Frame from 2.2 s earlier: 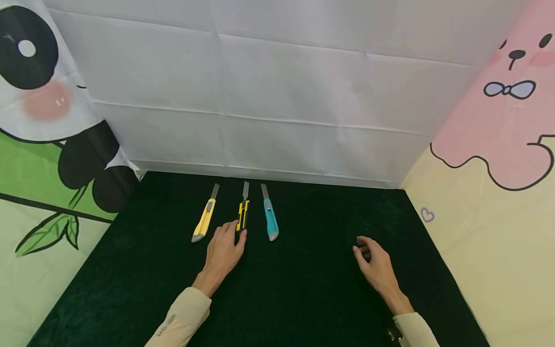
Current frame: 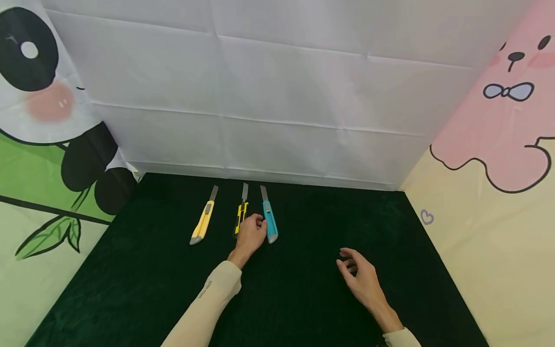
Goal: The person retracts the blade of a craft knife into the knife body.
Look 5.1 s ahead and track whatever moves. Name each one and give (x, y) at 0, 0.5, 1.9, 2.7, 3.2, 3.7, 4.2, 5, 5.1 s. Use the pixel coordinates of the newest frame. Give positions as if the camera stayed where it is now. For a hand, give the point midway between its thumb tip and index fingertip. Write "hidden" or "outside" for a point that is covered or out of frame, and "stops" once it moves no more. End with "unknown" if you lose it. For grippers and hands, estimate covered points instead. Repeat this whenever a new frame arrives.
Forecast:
turquoise craft knife: (270, 220) (270, 220) (272, 219) (273, 222) (274, 224) (277, 230) (282, 238) (292, 248) (293, 251)
left hand: (258, 219) (257, 219) (265, 218) (263, 220) (265, 222) (267, 227) (272, 235) (280, 245) (282, 248)

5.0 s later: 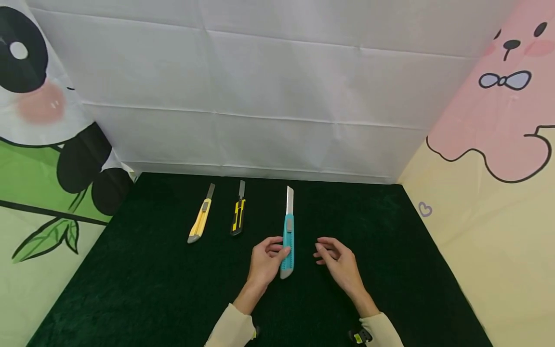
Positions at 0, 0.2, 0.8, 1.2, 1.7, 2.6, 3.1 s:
turquoise craft knife: (289, 245) (290, 248) (298, 257) (301, 261) (303, 265) stops
left hand: (278, 242) (280, 244) (286, 253) (290, 258) (292, 261) stops
right hand: (311, 243) (310, 242) (306, 239) (303, 238) (300, 238) stops

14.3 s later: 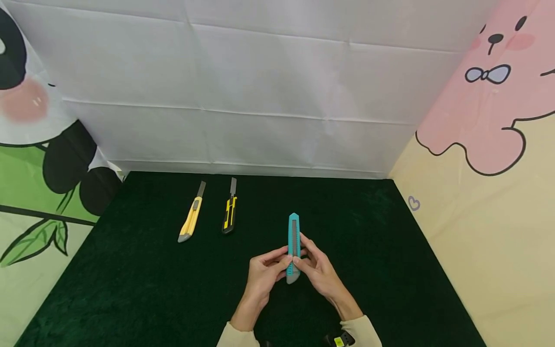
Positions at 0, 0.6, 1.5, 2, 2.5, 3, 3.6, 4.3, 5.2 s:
turquoise craft knife: (294, 249) (296, 247) (305, 247) (309, 249) (314, 252) (315, 256) (315, 259) (315, 262) (315, 266)
left hand: (280, 251) (282, 248) (292, 248) (297, 249) (302, 250) (304, 253) (304, 257) (304, 261) (303, 264)
right hand: (288, 243) (293, 240) (303, 240) (307, 242) (312, 246) (312, 249) (311, 252) (311, 255) (311, 259)

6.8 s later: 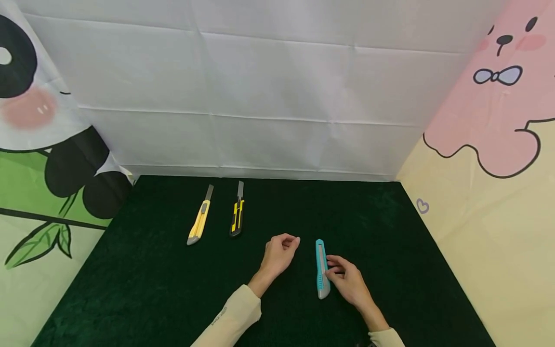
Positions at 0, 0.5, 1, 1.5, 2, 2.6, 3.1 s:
left hand: (290, 238) (281, 231) (271, 225) (262, 218) (249, 212) (243, 208) (235, 206)

